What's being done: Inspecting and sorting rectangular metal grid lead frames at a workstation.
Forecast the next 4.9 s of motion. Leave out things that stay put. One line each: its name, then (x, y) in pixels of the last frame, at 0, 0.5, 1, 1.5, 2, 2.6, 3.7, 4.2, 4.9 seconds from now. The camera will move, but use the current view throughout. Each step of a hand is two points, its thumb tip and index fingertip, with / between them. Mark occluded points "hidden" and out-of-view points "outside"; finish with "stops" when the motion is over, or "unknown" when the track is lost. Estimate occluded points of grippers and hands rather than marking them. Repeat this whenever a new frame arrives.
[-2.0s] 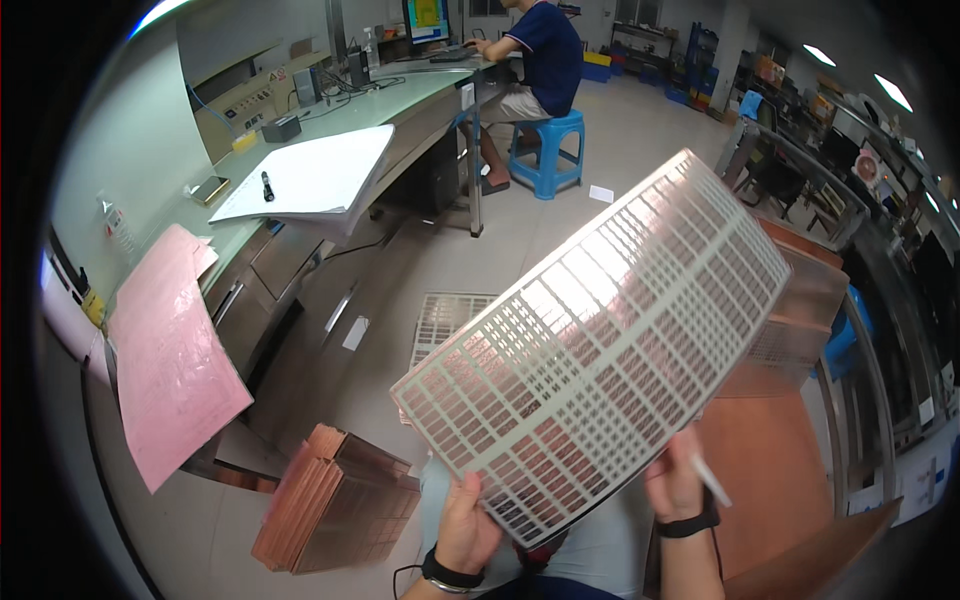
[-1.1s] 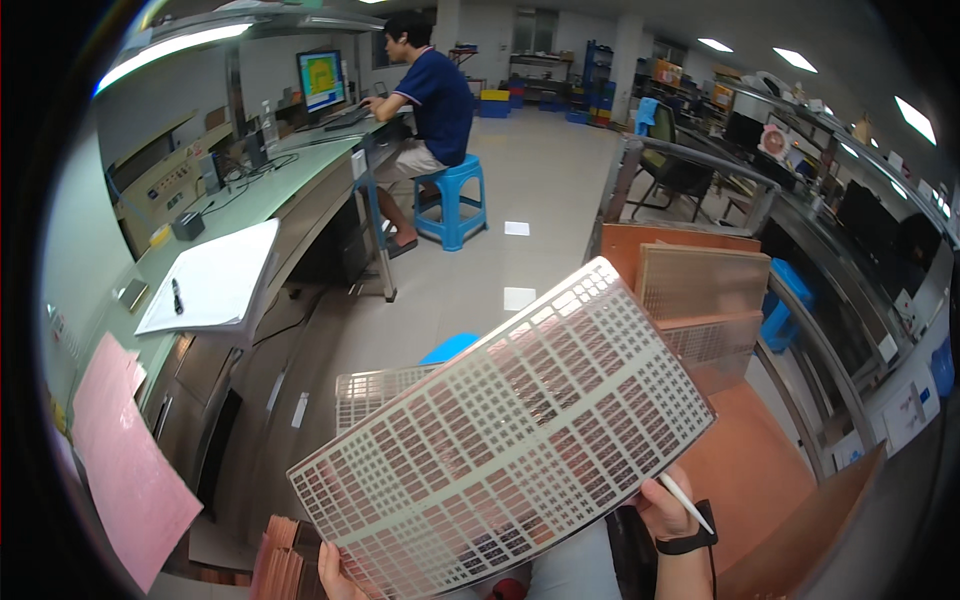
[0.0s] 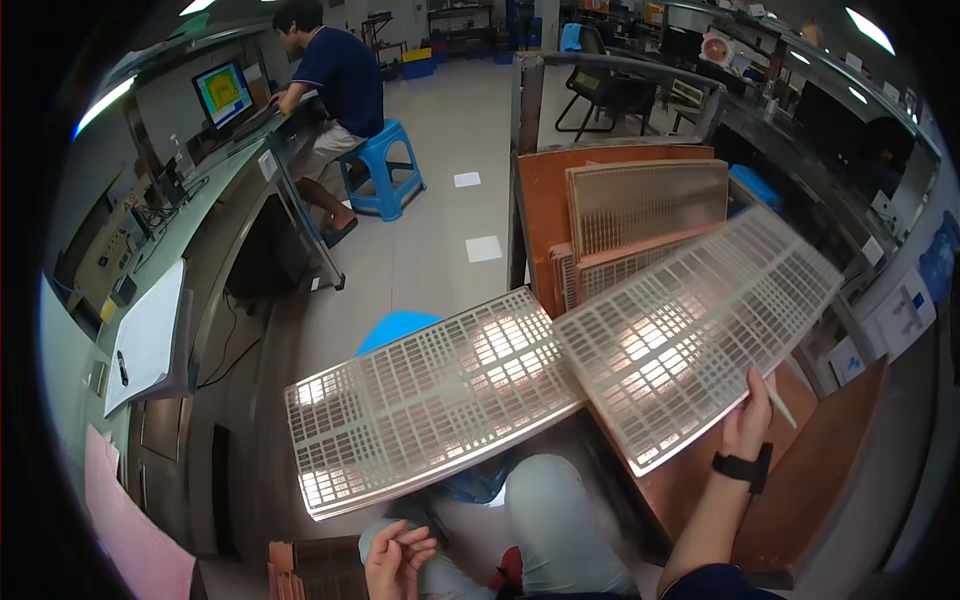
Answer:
copper grid panel: (702, 330) (678, 338) (644, 296) stops
copper grid panel: (432, 399) (432, 399) (431, 402) (419, 403) (454, 433) (396, 408) (423, 463) (465, 436) (482, 456)
white pen: (780, 405) (687, 411) (603, 411) (605, 413) (719, 411) (646, 472) (610, 491) (630, 471) (760, 419)
left hand: (394, 543)/(403, 521) (383, 524)/(389, 509) (293, 504)/(292, 494) (301, 495)/(299, 485) (280, 514)/(283, 486) (391, 516)/(374, 481) (351, 532)/(354, 501) (328, 539)/(359, 502) (349, 552)/(359, 544)
right hand: (754, 369)/(758, 347) (715, 324)/(715, 322) (596, 377)/(593, 355) (598, 382)/(595, 363) (672, 388)/(649, 381) (586, 461)/(567, 442) (547, 478)/(524, 467) (565, 446)/(540, 425) (721, 380)/(708, 364)

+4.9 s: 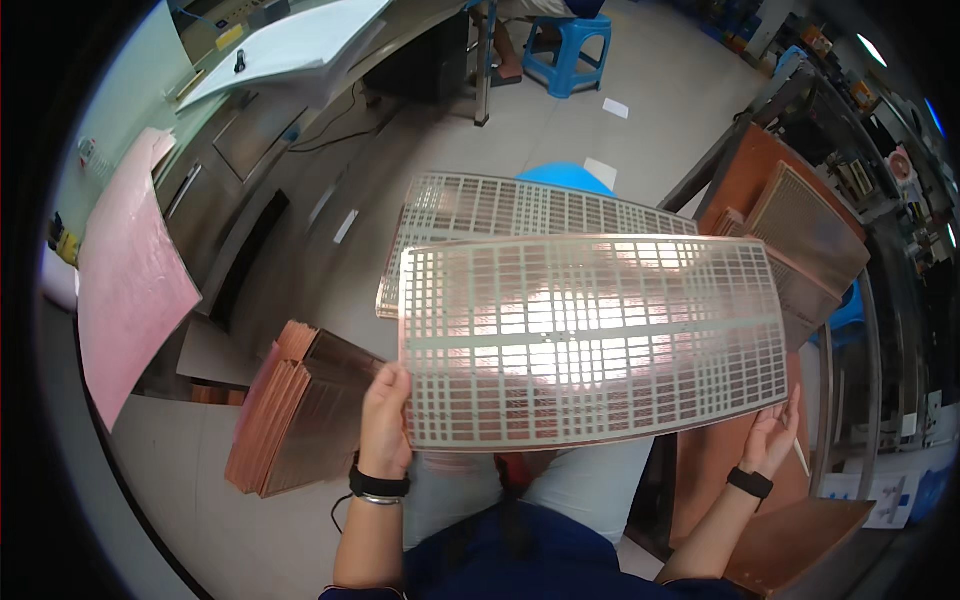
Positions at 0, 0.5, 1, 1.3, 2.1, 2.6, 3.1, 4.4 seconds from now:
copper grid panel: (597, 337) (547, 361) (572, 359) (584, 363) (596, 343) (588, 357) (571, 306) (542, 310)
white pen: (799, 454) (779, 426) (785, 436) (779, 437) (777, 451) (786, 446) (743, 431) (714, 445)
left hand: (401, 369)/(416, 365) (342, 368)/(365, 371) (347, 366)/(364, 367) (347, 365)/(352, 359) (305, 335)/(307, 317) (343, 321)/(321, 282) (446, 339)/(486, 303) (426, 345)/(432, 308)
right hand: (794, 402)/(790, 383) (755, 381)/(735, 373) (764, 387)/(744, 378) (760, 388)/(742, 378) (774, 401)/(764, 383) (794, 388)/(785, 354) (719, 381)/(703, 366) (682, 397)/(662, 387)

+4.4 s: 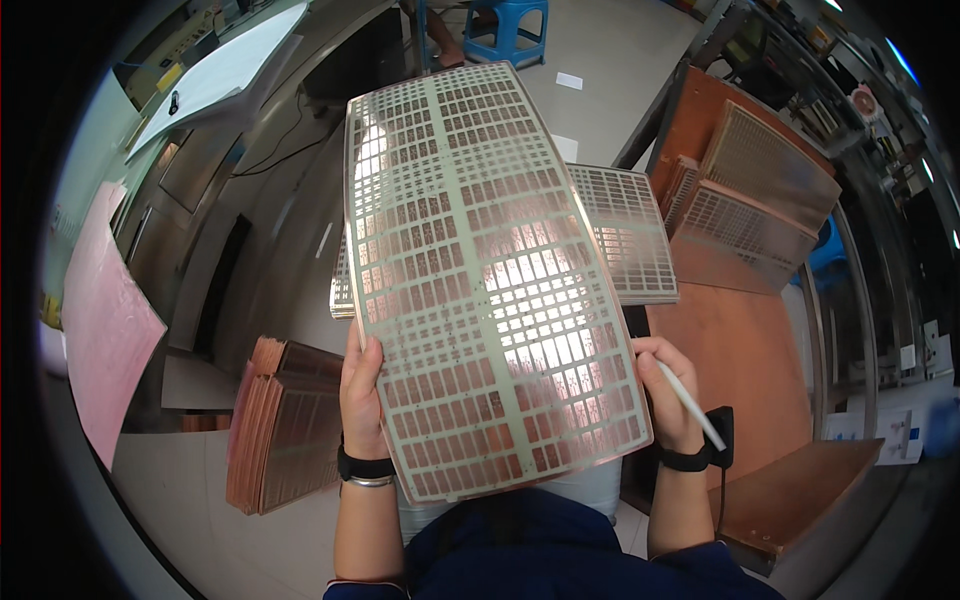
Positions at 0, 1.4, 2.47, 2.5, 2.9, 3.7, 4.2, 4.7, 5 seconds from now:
copper grid panel: (480, 285) (482, 314) (605, 296) (611, 295) (647, 287) (633, 321) (636, 319) (692, 284) (804, 163)
white pen: (690, 403) (771, 380) (781, 390) (780, 391) (781, 395) hidden hidden hidden (712, 430)
left hand: (371, 339)/(377, 301) (333, 366)/(341, 355) (321, 363)/(332, 354) (321, 363)/(332, 353) (288, 354)/(299, 340) (343, 365)/(365, 349) (361, 371)/(377, 350) (369, 357)/(374, 338) (463, 329)/(457, 296)
right hand: (646, 356)/(625, 349) (743, 335)/(728, 321) (753, 338)/(734, 335) (754, 338)/(734, 334) (763, 341)/(747, 331) (759, 353)/(745, 329) (760, 352)/(742, 327) (753, 351)/(734, 322) (727, 386)/(689, 319)

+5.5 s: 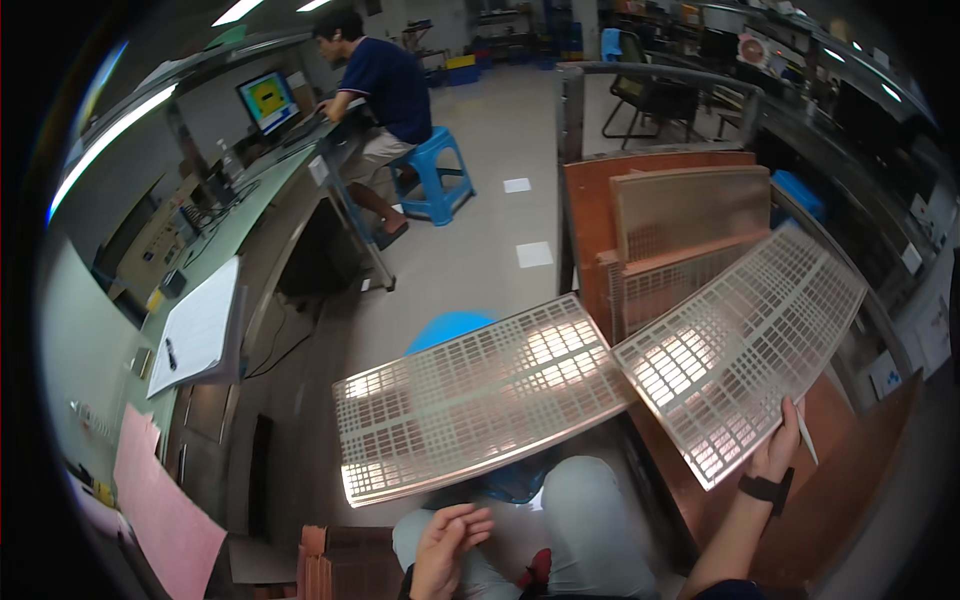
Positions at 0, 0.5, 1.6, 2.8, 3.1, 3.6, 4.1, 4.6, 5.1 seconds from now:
copper grid panel: (742, 348) (720, 360) (698, 301) stops
copper grid panel: (477, 399) (477, 399) (477, 399) (477, 410) (499, 424) (462, 382) (462, 418) (482, 443) (463, 449)
white pen: (806, 435) hidden (663, 354) (711, 405) (751, 413) (696, 460) (691, 451) (663, 466) (654, 483)
left hand: (460, 519)/(471, 506) (428, 522)/(437, 514) (355, 512)/(363, 501) (333, 510)/(336, 488) (324, 513)/(330, 492) (462, 495)/(447, 455) (417, 515)/(411, 482) (403, 503)/(411, 477) (390, 507)/(394, 480)
right hand: (787, 397)/(790, 374) (741, 365)/(744, 358) (655, 334)/(663, 316) (684, 386)/(675, 371) (712, 388)/(692, 377) (649, 424)/(637, 407) (642, 428)/(615, 426) (606, 442)/(585, 441) (593, 457)/(572, 453)

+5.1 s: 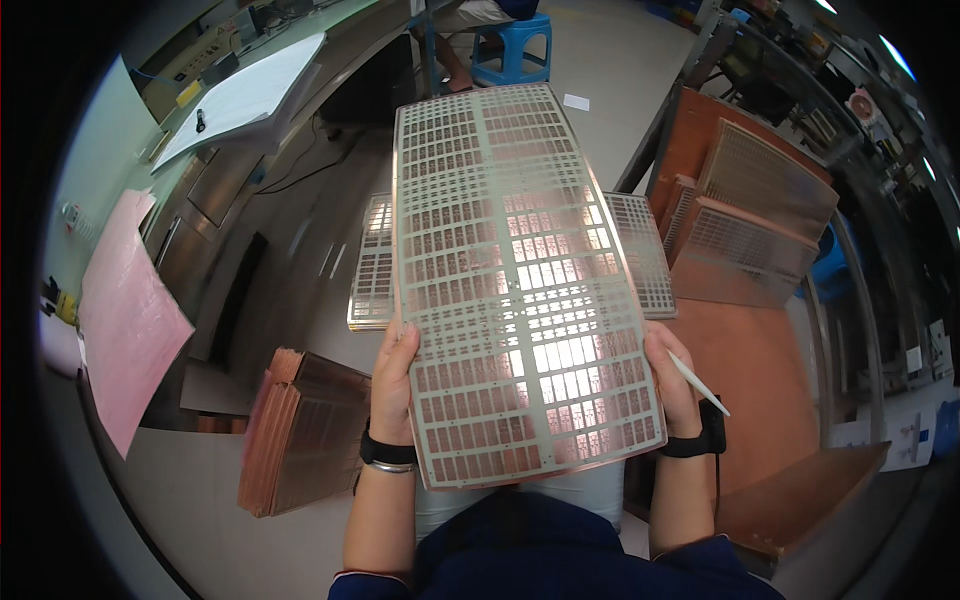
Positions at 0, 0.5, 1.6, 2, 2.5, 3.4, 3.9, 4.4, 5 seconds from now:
copper grid panel: (513, 285) (514, 258) (559, 252) (556, 264) (549, 242) (538, 233) (550, 190) (587, 258) (545, 238)
white pen: (698, 382) (698, 382) (702, 373) (692, 376) (688, 387) (688, 394) (720, 354) (727, 309) (731, 255)
left hand: (413, 326)/(422, 298) (414, 334)/(421, 298) (448, 376)/(450, 334) (430, 359)/(445, 336) (413, 315)/(429, 294) (409, 317)/(422, 299) (375, 277)/(397, 250) (339, 177)/(338, 132) (383, 245)/(407, 215)
right hand: (652, 333)/(626, 326) (651, 337)/(632, 341) (675, 317)/(657, 300) (669, 320)/(652, 303) (666, 336)/(643, 323) (660, 341)/(642, 337) (702, 290)/(677, 274) (731, 146)/(725, 123) (668, 217)/(631, 202)

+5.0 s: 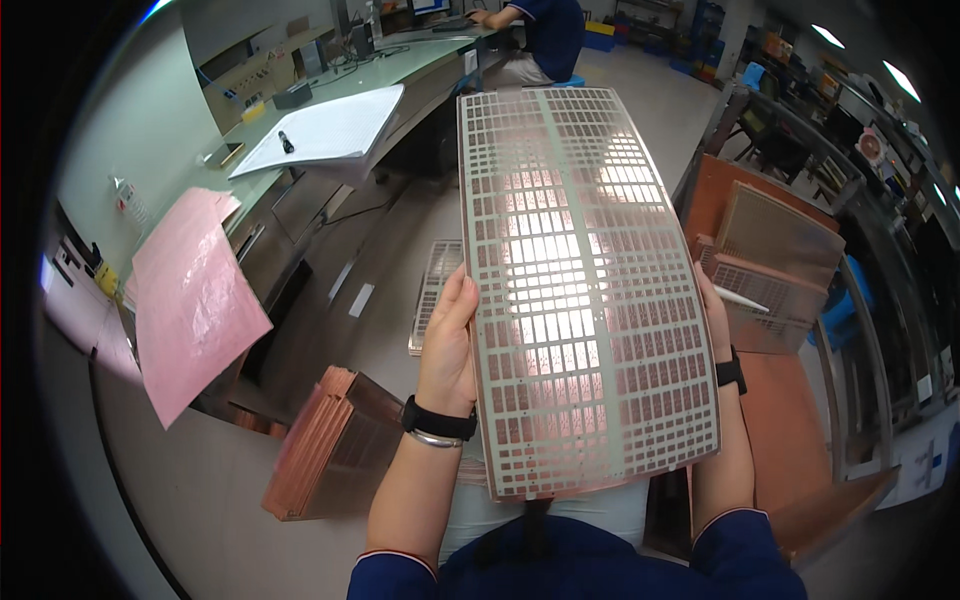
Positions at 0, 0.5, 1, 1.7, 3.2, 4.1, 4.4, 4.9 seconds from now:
copper grid panel: (590, 288) (574, 298) (571, 308) (570, 311) (621, 283) (643, 329) (632, 320) (612, 323)
white pen: (739, 298) (727, 342) (723, 347) (712, 348) (727, 375) (789, 419) (790, 414) (785, 412)
left hand: (466, 281)/(485, 258) (468, 291)/(483, 270) (466, 300)/(480, 282) (464, 304)/(476, 288) (428, 356)/(484, 329) (497, 393)/(505, 354) (486, 379)/(495, 344) (466, 370)/(478, 345)
right hand: (689, 270)/(660, 258) (682, 305)/(657, 292) (679, 308)/(654, 297) (670, 311)/(646, 303) (697, 320)/(677, 303) (778, 359)/(763, 346) (776, 354)/(761, 335) (767, 353)/(750, 335)

